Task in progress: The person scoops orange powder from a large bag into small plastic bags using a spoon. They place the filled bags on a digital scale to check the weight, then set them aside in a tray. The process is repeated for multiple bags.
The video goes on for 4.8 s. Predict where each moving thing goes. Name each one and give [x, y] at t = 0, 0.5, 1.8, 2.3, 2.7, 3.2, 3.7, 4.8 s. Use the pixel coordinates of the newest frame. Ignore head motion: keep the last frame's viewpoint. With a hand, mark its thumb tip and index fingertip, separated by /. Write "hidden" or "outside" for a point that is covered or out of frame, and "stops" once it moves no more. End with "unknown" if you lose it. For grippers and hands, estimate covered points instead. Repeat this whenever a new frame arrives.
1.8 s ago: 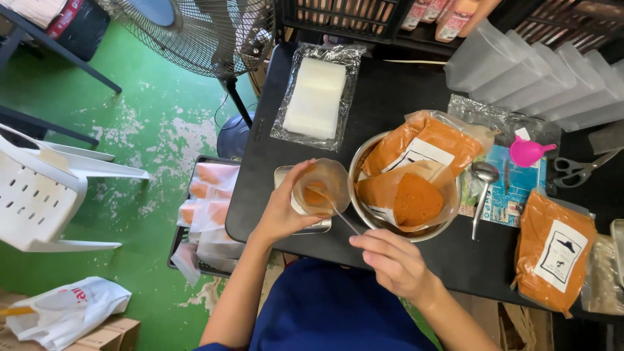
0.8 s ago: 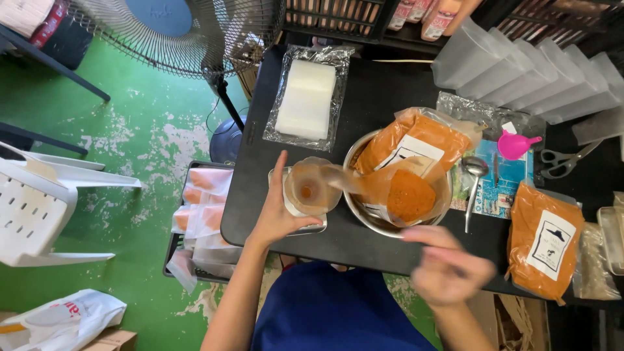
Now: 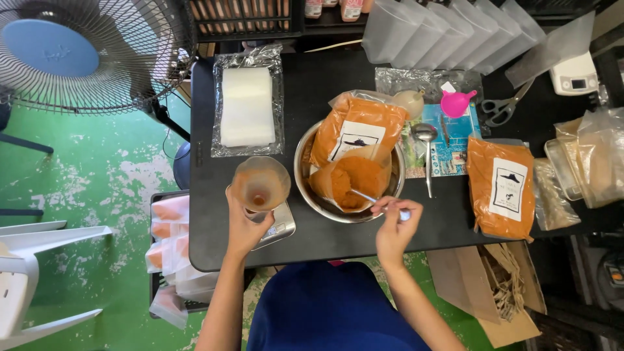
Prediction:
long metal spoon: [369, 198] [400, 203] [301, 221] [298, 222] [398, 185] [378, 198] [406, 201] [384, 201]
translucent powder-stained funnel: [261, 183] [306, 184] [285, 197] [273, 198] [248, 187] [248, 196] [238, 191] [316, 164]
small zip bag of orange powder: [255, 213] [288, 200] [246, 214] [238, 213] [232, 213] [239, 206] stops
left hand: [275, 212]/[247, 177] [297, 216]/[274, 169] [292, 217]/[245, 184] [280, 220]/[239, 186] [266, 211]/[237, 185] [272, 230]/[192, 188] [259, 215]/[177, 177] [339, 186]/[272, 146]
right hand: [395, 200]/[398, 205] [443, 211]/[448, 214] [322, 250]/[328, 255] [327, 260]/[347, 263] [424, 194]/[431, 200] [408, 202]/[414, 207] [443, 206]/[450, 213] [410, 224]/[411, 230]

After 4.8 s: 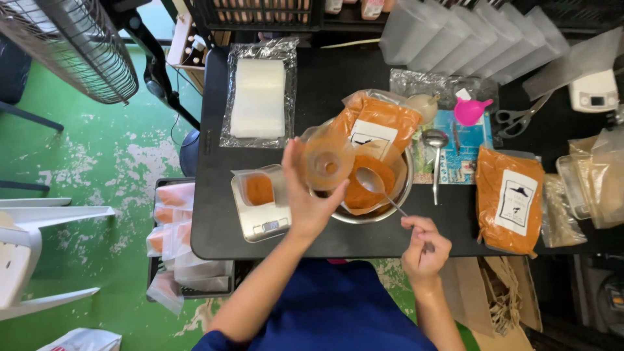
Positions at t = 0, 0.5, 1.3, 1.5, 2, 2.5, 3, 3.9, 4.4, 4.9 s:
long metal spoon: [393, 203] [395, 207] [376, 210] [309, 199] [297, 195] [292, 193] [297, 195] [368, 190] [437, 207] [395, 191]
small zip bag of orange powder: [258, 189] [258, 189] [277, 193] [279, 190] [275, 188] [277, 190] [282, 191] [258, 182] [253, 185] [253, 185]
left hand: [350, 183]/[285, 138] [346, 190]/[314, 156] [261, 192]/[262, 195] [270, 189]/[264, 191] [267, 189]/[262, 192] [266, 188]/[259, 194] [271, 189]/[263, 195] [244, 173]/[237, 185] [222, 165]/[202, 193] [220, 161]/[212, 188]
right hand: [417, 228]/[418, 234] [414, 228]/[416, 232] [411, 203]/[425, 195] [312, 198]/[319, 188] [288, 183]/[286, 182] [297, 183]/[296, 183] [303, 189]/[300, 188] [421, 183]/[427, 177] [485, 212]/[491, 212] [411, 204]/[405, 204]

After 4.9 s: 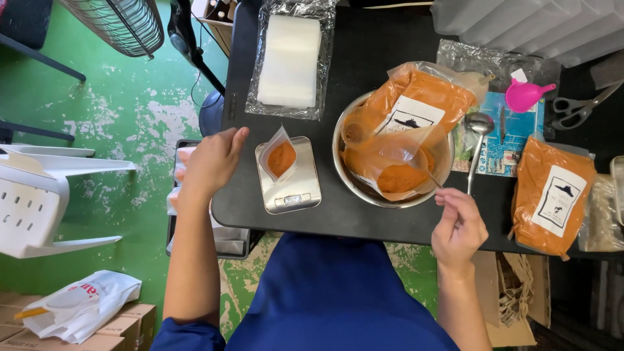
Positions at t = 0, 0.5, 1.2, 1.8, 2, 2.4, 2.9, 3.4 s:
small zip bag of orange powder: [280, 158] [302, 175] [299, 203] [263, 244] [262, 255] [200, 202] [213, 153] [243, 70]
stack of empty plastic bags in clear wrapper: [290, 61] [290, 61] [290, 61] [290, 61] [290, 61] [290, 61] [290, 57] [320, 36]
left hand: [248, 131]/[237, 158] [292, 157]/[296, 153] [303, 185]/[312, 186] [259, 224]/[267, 230] [246, 234]/[254, 231] [167, 174]/[178, 175] [187, 144]/[197, 147] [224, 78]/[227, 70]
right hand: [451, 196]/[443, 195] [385, 180]/[396, 155] [294, 178]/[302, 185] [272, 228]/[277, 227] [271, 240]/[279, 237] [290, 200]/[296, 205] [280, 106]/[256, 99] [307, 87]/[285, 66]

